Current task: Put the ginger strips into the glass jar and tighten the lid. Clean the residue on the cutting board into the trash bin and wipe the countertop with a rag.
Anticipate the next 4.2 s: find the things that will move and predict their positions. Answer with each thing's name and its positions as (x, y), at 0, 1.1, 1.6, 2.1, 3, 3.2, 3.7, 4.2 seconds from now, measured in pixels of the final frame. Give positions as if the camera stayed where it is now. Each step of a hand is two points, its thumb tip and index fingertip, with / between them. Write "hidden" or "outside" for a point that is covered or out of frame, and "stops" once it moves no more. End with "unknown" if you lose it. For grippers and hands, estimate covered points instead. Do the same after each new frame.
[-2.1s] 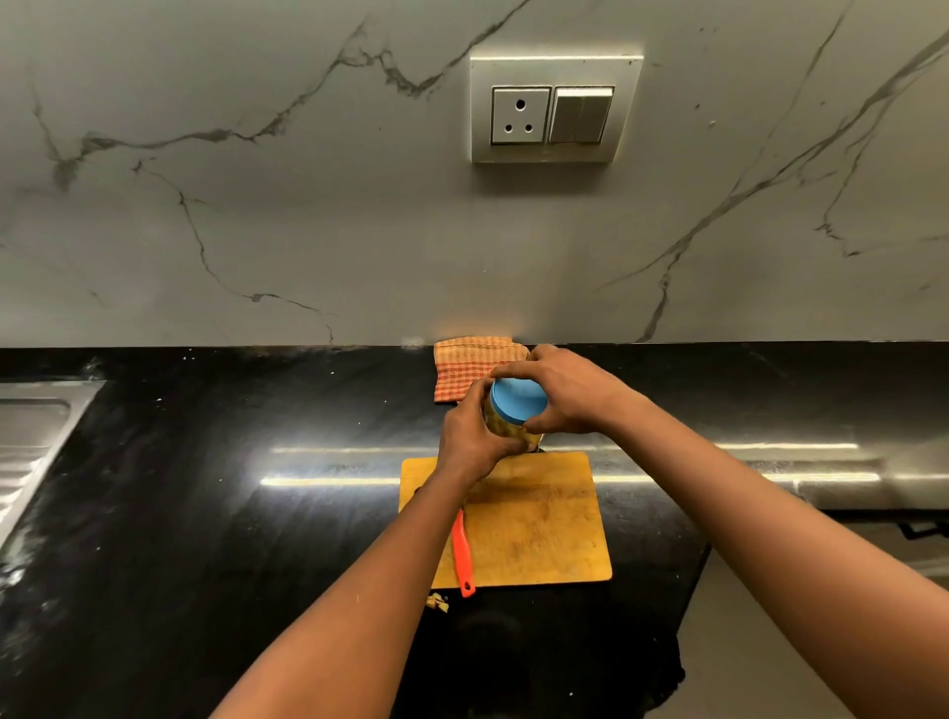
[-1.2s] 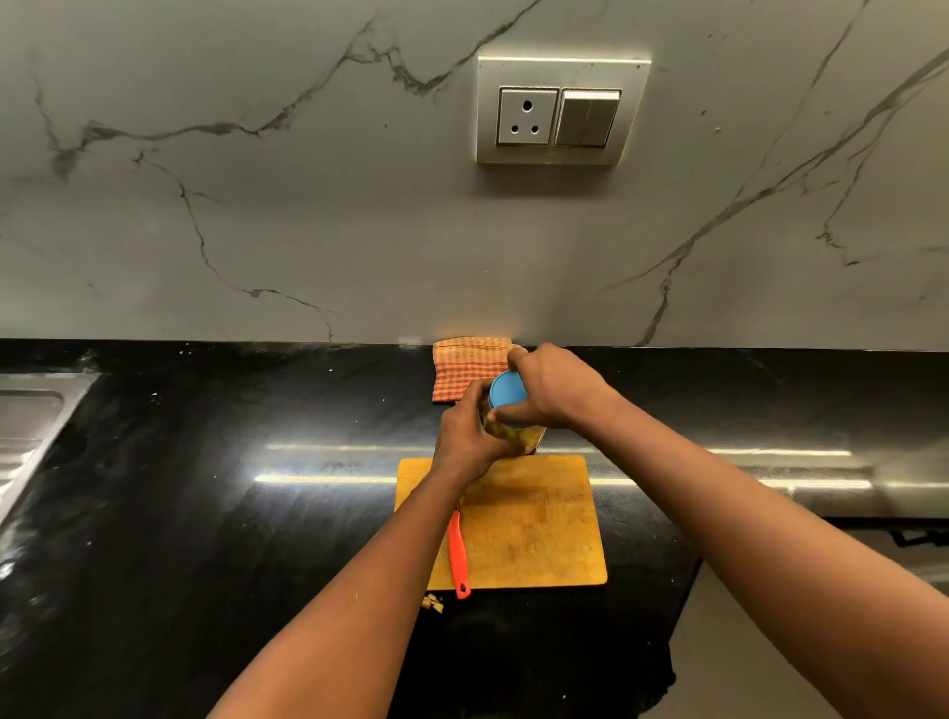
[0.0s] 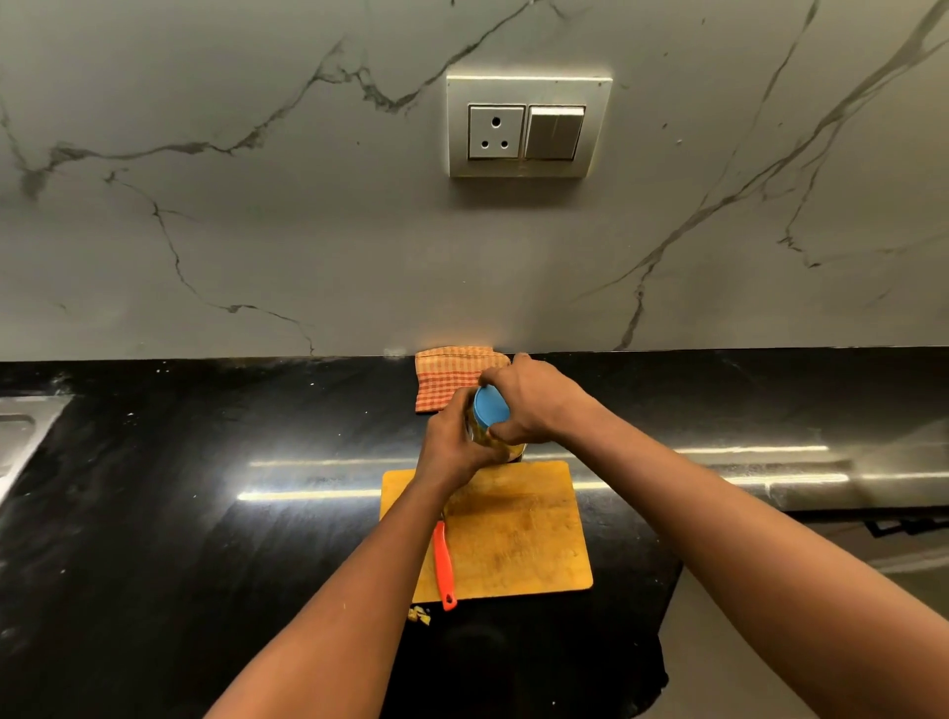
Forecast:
glass jar of ginger strips: (494, 433) (587, 382) (582, 364) (588, 370) stops
blue jar lid: (494, 403) (591, 349) (600, 333) (600, 341) stops
yellow cutting board: (489, 531) (489, 531) (489, 531) (489, 531) (492, 523) (494, 523) (539, 509) (694, 570)
red-handled knife: (440, 543) (440, 543) (440, 543) (435, 536) (454, 534) (461, 544) (537, 571) (726, 669)
left hand: (513, 452)/(487, 394) (605, 386)/(581, 337) (507, 390)/(487, 354) (403, 517)/(378, 509) (403, 529)/(391, 526) (402, 527)/(397, 526) (455, 535)/(449, 535) (617, 628)/(606, 614)
right hand: (486, 426)/(484, 377) (587, 359)/(582, 315) (551, 371)/(559, 340) (420, 559)/(449, 538) (445, 545)/(466, 533) (454, 560)/(473, 543) (533, 586)/(546, 566) (721, 672)/(726, 657)

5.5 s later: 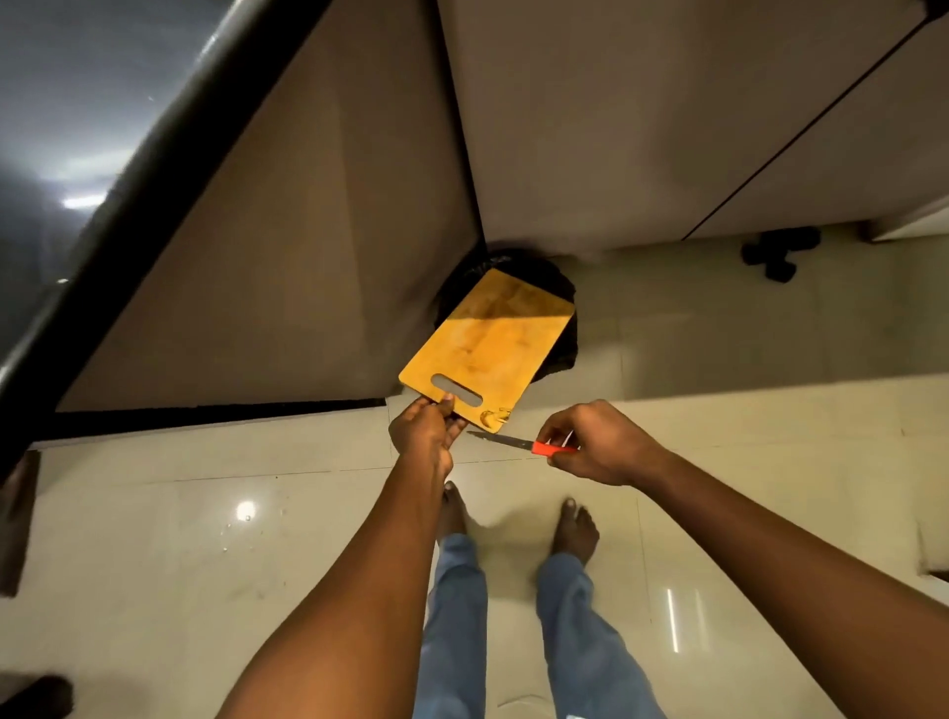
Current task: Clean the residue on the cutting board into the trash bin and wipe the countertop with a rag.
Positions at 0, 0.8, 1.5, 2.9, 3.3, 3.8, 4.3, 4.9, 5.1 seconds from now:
yellow cutting board: (488, 347) (477, 339) (457, 371) (453, 389) (452, 387) (450, 391) (460, 370) (532, 350) (507, 304)
red-handled knife: (537, 446) (527, 359) (524, 360) (480, 380) (461, 400) (530, 356) (528, 319) (683, 281) (720, 219)
left hand: (458, 399)/(452, 396) (454, 376)/(447, 376) (435, 407)/(427, 408) (427, 419)/(414, 413) (421, 418)/(412, 415) (411, 426)/(404, 419) (406, 421)/(398, 402) (368, 437)/(359, 408) (251, 406)/(243, 375)
right hand: (551, 460)/(538, 446) (539, 365)/(532, 357) (534, 364)/(531, 365) (485, 383)/(483, 382) (469, 407)/(463, 404) (532, 366)/(537, 372) (527, 332)/(535, 320) (697, 310)/(709, 313) (755, 234)/(763, 264)

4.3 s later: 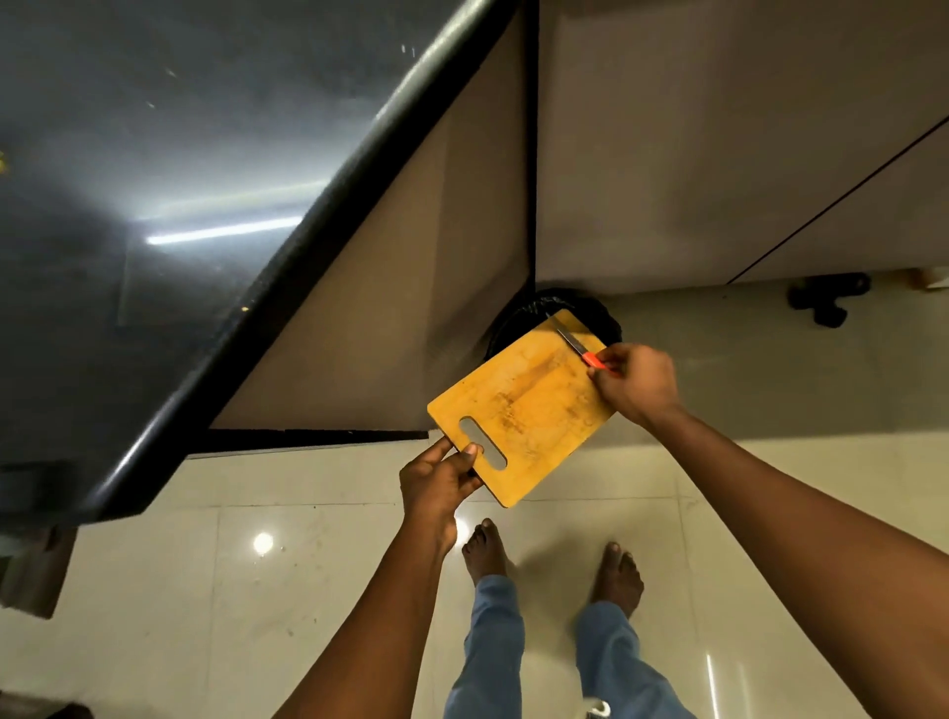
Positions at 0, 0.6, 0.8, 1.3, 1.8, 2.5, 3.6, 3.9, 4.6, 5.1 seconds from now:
yellow cutting board: (525, 405) (648, 389) (664, 345) (154, 239) outside outside outside outside stops
red-handled knife: (589, 357) (807, 326) (893, 267) (460, 48) outside outside outside outside outside outside
left hand: (476, 453)/(466, 434) (502, 463)/(485, 435) (437, 427)/(425, 397) outside outside outside outside outside outside outside
right hand: (592, 370)/(598, 358) (819, 351)/(829, 354) (922, 281)/(923, 309) (431, 59)/(485, 96) outside outside outside outside outside outside

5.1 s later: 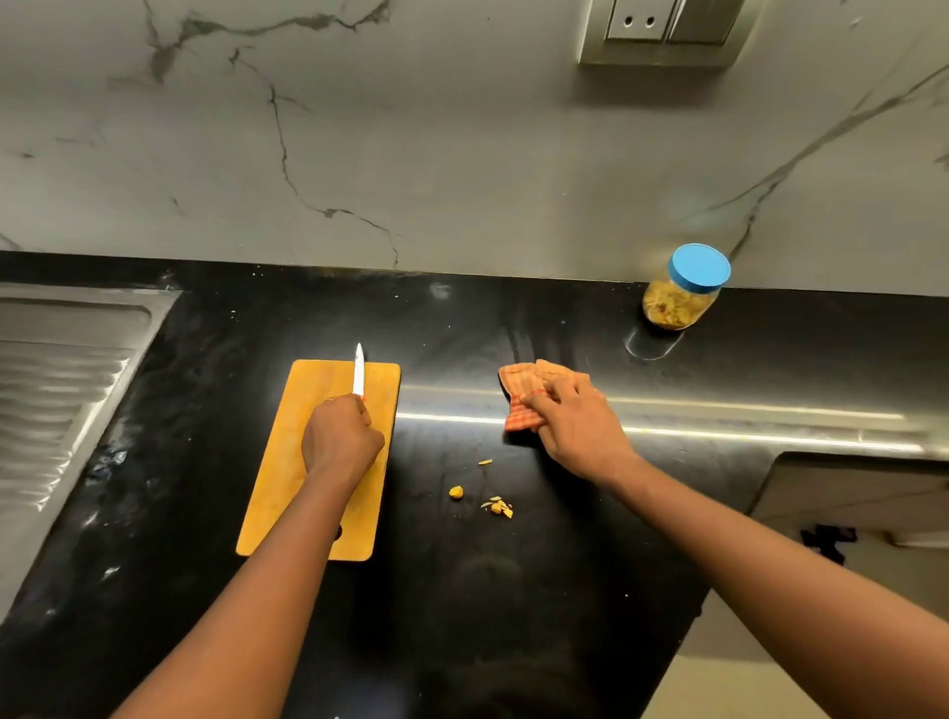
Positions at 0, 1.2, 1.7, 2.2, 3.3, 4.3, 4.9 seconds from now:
red-handled knife: (357, 390) (351, 441) stops
orange checkered rag: (537, 393) (484, 475) (596, 483) (603, 487) (803, 550) (501, 508) (594, 518)
left hand: (366, 430)/(367, 423) (444, 491)/(453, 475) (565, 500)/(562, 485) (555, 515)/(552, 503) (781, 559)/(772, 556) (466, 531)/(470, 523) (562, 510)/(560, 512)
right hand: (545, 430)/(531, 403) (459, 517)/(451, 470) (593, 537)/(566, 493) (561, 518)/(566, 470) (808, 584)/(799, 541) (484, 530)/(485, 491) (575, 553)/(594, 529)

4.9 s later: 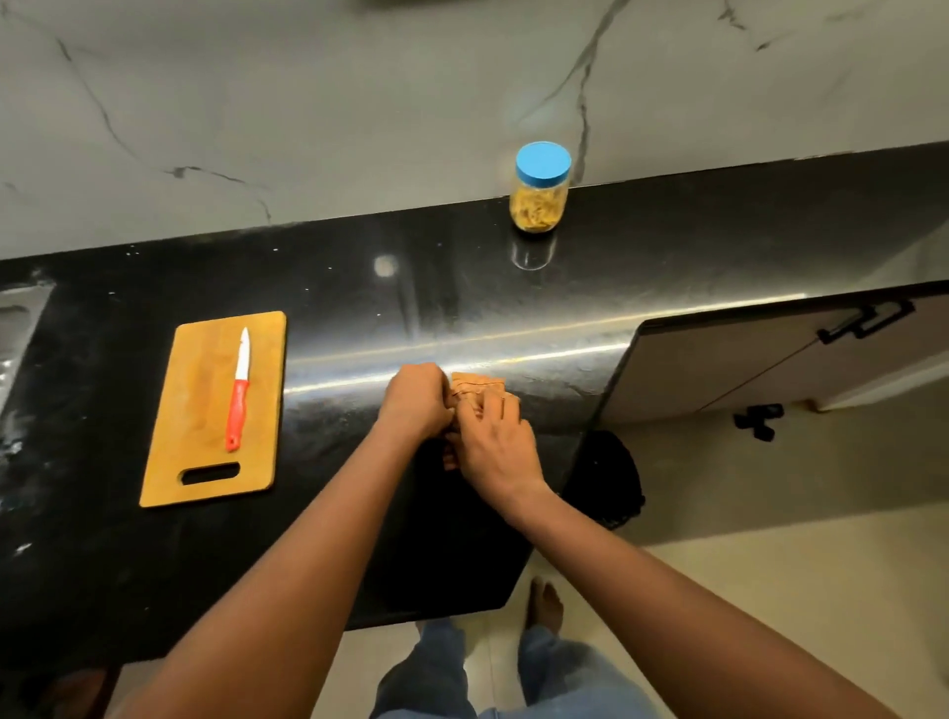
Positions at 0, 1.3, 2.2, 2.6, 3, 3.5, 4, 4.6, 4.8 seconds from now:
orange checkered rag: (473, 408) (382, 461) (538, 418) (494, 411) (331, 478) (349, 559) (439, 510) (444, 366) (488, 345)
left hand: (442, 406)/(442, 409) (361, 447)/(366, 447) (353, 419)/(349, 421) (298, 395)/(301, 390) (244, 432)/(237, 412) (240, 428)/(239, 421) (250, 448)/(252, 433) (250, 433)/(242, 415) (257, 414)/(242, 408)
right hand: (458, 441)/(470, 415) (384, 480)/(393, 435) (512, 441)/(517, 403) (461, 427)/(473, 389) (309, 518)/(307, 475) (350, 622)/(318, 581) (421, 558)/(407, 514) (420, 380)/(436, 350) (460, 360)/(475, 326)

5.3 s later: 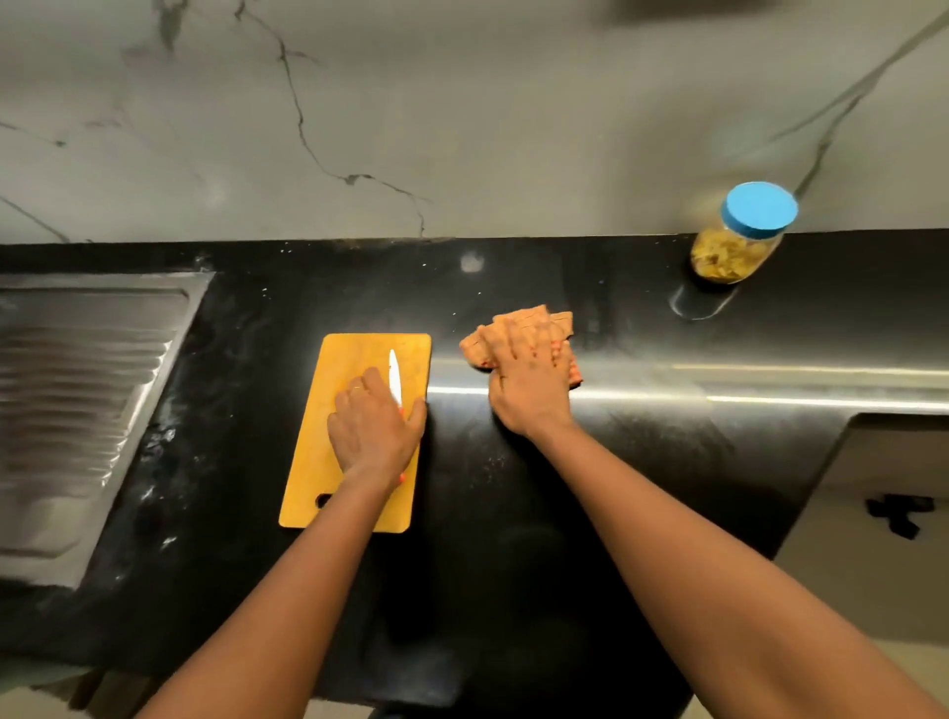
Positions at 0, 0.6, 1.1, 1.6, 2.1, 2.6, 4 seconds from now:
yellow cutting board: (360, 428) (374, 422) (373, 422) (379, 421) (403, 418) (487, 400) (594, 428)
red-handled knife: (396, 403) (416, 395) (415, 409) (422, 409) (446, 410) (529, 409) (595, 450)
orange checkered rag: (522, 342) (525, 276) (608, 257) (467, 259) (584, 254) (609, 268) (609, 268)
left hand: (418, 396)/(378, 382) (439, 389)/(401, 380) (438, 390)/(403, 382) (446, 391)/(411, 379) (473, 400)/(443, 379) (537, 444)/(520, 372) (552, 477)/(556, 386)
right hand: (498, 379)/(491, 335) (494, 305)/(513, 270) (576, 280)/(600, 249) (439, 287)/(452, 253) (556, 280)/(575, 245) (549, 382)/(529, 342) (647, 456)/(655, 450)

